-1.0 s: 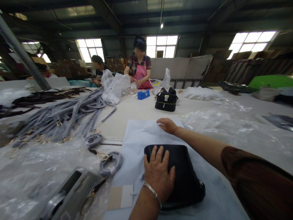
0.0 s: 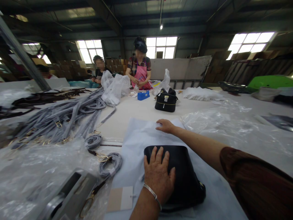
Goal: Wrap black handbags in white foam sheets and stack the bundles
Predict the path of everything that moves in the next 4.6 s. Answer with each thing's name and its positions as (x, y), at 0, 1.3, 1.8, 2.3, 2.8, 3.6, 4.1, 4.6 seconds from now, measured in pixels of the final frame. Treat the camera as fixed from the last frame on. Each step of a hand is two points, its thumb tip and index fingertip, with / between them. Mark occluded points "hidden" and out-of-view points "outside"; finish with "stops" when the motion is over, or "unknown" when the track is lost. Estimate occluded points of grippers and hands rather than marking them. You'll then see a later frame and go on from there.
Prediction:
white foam sheet: (169, 169) (169, 171) (171, 167) (175, 184) (179, 192) (178, 189) (182, 189) (181, 186)
left hand: (172, 168)/(169, 152) (173, 169)/(169, 152) (174, 170)/(170, 157) (159, 208)/(158, 192) (143, 194)/(148, 184) (180, 169)/(178, 156) (180, 174)/(177, 156) (181, 176)/(178, 157)
right hand: (157, 128)/(156, 124) (161, 131)/(160, 132) (182, 177)/(173, 181) (183, 189)/(181, 194) (186, 195)/(184, 199) (191, 205)/(188, 208) (202, 155)/(213, 143) (209, 164)/(209, 151)

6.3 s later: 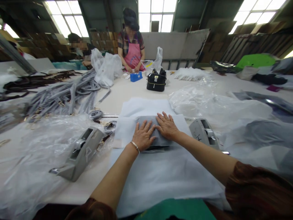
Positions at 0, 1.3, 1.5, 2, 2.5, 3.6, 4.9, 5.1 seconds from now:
white foam sheet: (155, 139) (150, 140) (151, 140) (152, 139) (156, 141) (157, 142) (159, 153) (158, 153)
coiled grey strap: (111, 126) (99, 109) (117, 97) (126, 109) stops
left hand: (155, 137)/(155, 126) (102, 114)/(102, 113) (118, 104)/(119, 100) (127, 112)/(126, 111) (146, 137)/(147, 122) (155, 130)/(155, 119) unknown
right hand: (155, 126)/(155, 117) (147, 134)/(144, 123) (147, 134)/(144, 124) (147, 134)/(144, 123) (147, 133)/(146, 123) (152, 131)/(148, 121) (172, 191)/(172, 191) (173, 187)/(173, 189)

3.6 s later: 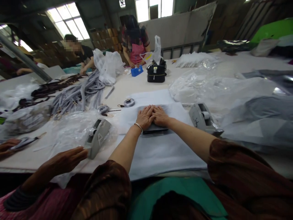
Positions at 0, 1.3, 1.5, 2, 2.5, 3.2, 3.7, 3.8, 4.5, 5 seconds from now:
white foam sheet: (156, 127) (157, 136) (156, 136) (157, 135) (156, 136) (157, 134) (154, 133) (153, 132) (154, 122) (152, 121)
right hand: (151, 118)/(147, 110) (169, 164)/(169, 165) (169, 161)/(169, 163) (169, 158)/(167, 160) (175, 171)/(170, 167) (172, 155)/(172, 157) (168, 146)/(168, 147) (163, 141)/(164, 140) (155, 109)/(157, 110) (155, 111)/(157, 111)

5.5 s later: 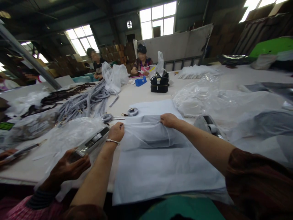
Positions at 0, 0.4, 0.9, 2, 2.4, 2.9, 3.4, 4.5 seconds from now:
white foam sheet: (151, 132) (153, 131) (151, 131) (159, 130) (159, 131) (157, 131) (156, 130) (156, 128)
left hand: (122, 126)/(123, 125) (125, 125)/(123, 121) (123, 137)/(117, 133) (155, 133)/(157, 125) (155, 133)/(157, 125) (157, 133)/(158, 125) (158, 135)/(161, 125) (158, 135)/(161, 125)
right hand: (160, 121)/(162, 121) (162, 119)/(164, 120) (162, 119)/(163, 120) (189, 111)/(184, 112) (185, 135)/(186, 138) (193, 131)/(192, 124) (161, 123)/(159, 117) (175, 117)/(176, 118)

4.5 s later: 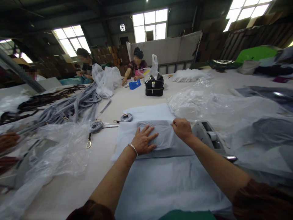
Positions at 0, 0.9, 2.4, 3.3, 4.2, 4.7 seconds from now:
piece of clear tape: hidden hidden hidden hidden (241, 167) (203, 164)
left hand: (156, 147)/(158, 134) (156, 146)/(158, 134) (162, 149)/(157, 135) (160, 147)/(157, 136) (159, 145)/(156, 134) (161, 148)/(157, 136)
right hand: (173, 125)/(174, 125) (153, 137)/(150, 130) (156, 139)/(153, 129) (204, 136)/(199, 128) (241, 166)/(244, 171) (209, 170)/(208, 175)

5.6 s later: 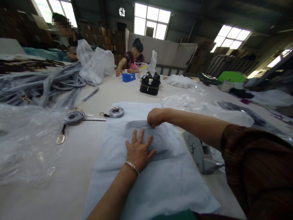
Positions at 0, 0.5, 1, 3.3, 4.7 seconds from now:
piece of clear tape: hidden hidden hidden (228, 166) (137, 128)
left hand: (154, 151)/(152, 136) (154, 151)/(152, 136) (154, 150)/(152, 136) (144, 144)/(137, 131) (144, 148)/(134, 132)
right hand: (154, 128)/(153, 127) (150, 129)/(151, 123) (154, 125)/(152, 121) (231, 171)/(232, 174) (141, 130)/(140, 131)

